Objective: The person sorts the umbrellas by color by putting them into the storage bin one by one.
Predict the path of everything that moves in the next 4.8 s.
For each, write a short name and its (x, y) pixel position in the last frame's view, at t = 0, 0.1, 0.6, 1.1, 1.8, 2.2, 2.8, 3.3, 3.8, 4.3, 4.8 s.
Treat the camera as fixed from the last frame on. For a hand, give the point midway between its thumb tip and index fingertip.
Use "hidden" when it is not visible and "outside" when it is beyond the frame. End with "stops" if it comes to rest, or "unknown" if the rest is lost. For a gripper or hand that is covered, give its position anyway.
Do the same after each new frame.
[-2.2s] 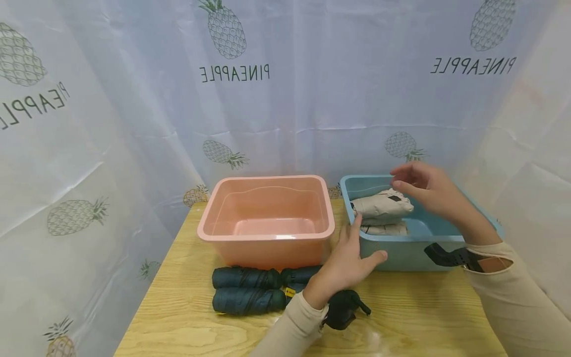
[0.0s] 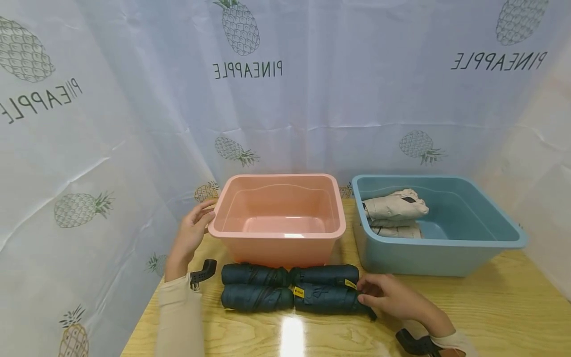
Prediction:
dark teal folded umbrella: (330, 299) (330, 299) (332, 300) (333, 300) (338, 297) (339, 294) (330, 281) (322, 270) (312, 246) (306, 222) (298, 204)
right hand: (358, 298) (358, 300) (358, 309) (360, 308) (363, 295) (362, 290) (363, 274) (359, 260) (353, 235) (343, 211) (334, 194)

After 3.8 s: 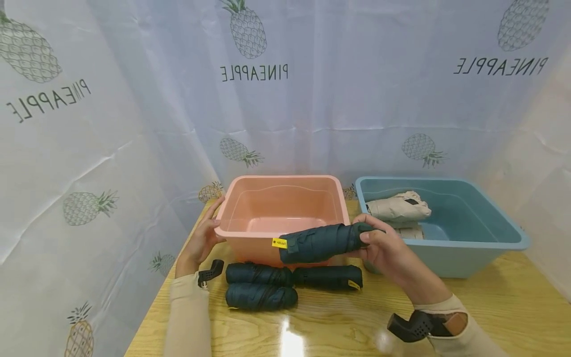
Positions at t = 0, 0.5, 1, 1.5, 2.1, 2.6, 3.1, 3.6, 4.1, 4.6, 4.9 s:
dark teal folded umbrella: (325, 242) (318, 220) (309, 202) (299, 194) (289, 198) (287, 207) (279, 205) (289, 207) (301, 219) stops
right hand: (359, 235) (349, 211) (340, 195) (323, 182) (292, 185) (283, 200) (277, 199) (295, 197) (300, 193) (311, 196) (334, 215)

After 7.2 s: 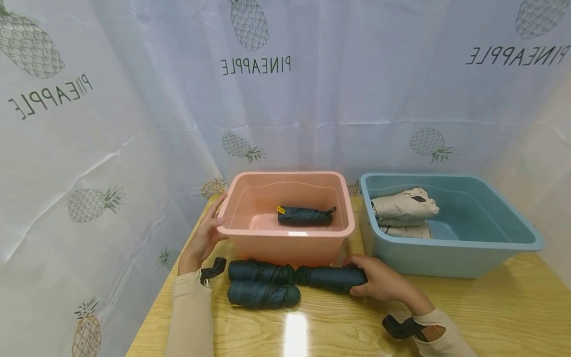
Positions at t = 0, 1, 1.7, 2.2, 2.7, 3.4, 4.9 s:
dark teal folded umbrella: (331, 279) (332, 277) (334, 277) (335, 274) (337, 265) (332, 238) (300, 185)
right hand: (346, 283) (348, 275) (350, 273) (351, 271) (360, 260) (365, 234) (311, 173)

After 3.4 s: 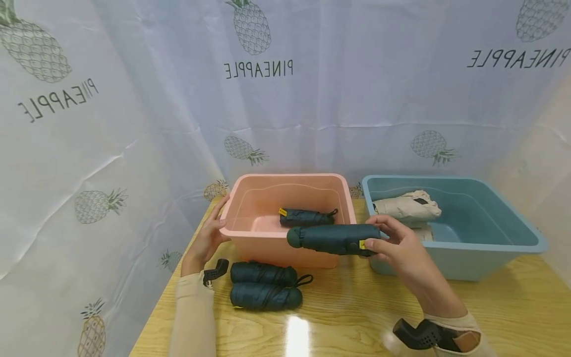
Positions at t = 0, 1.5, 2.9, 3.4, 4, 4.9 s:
dark teal folded umbrella: (334, 239) (302, 187) (301, 208) stops
right hand: (366, 235) (313, 175) (312, 179) (307, 171) (301, 240) (291, 296)

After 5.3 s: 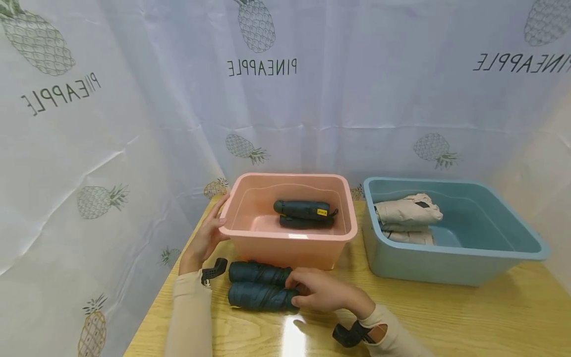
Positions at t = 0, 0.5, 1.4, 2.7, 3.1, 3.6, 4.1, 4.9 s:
dark teal folded umbrella: (264, 297) (265, 298) (266, 302) (272, 307) (280, 292) (282, 282) (282, 274) (295, 256)
right hand: (288, 301) (285, 307) (282, 311) (292, 296) (300, 283) (305, 273) (310, 265) (326, 250)

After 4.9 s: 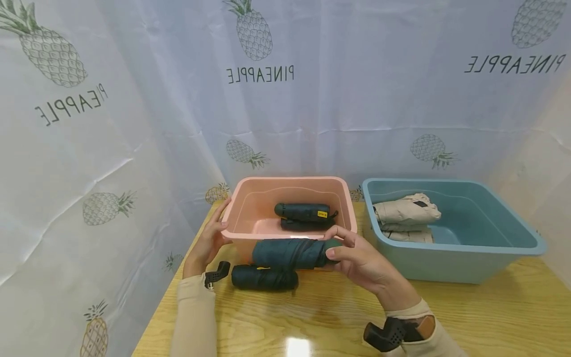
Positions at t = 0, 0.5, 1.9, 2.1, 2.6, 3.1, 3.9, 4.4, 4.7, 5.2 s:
dark teal folded umbrella: (296, 254) (300, 230) (293, 191) (295, 192) (308, 210) stops
right hand: (327, 249) (330, 223) (303, 181) (309, 183) (317, 175) (307, 181) (284, 267) (285, 286) stops

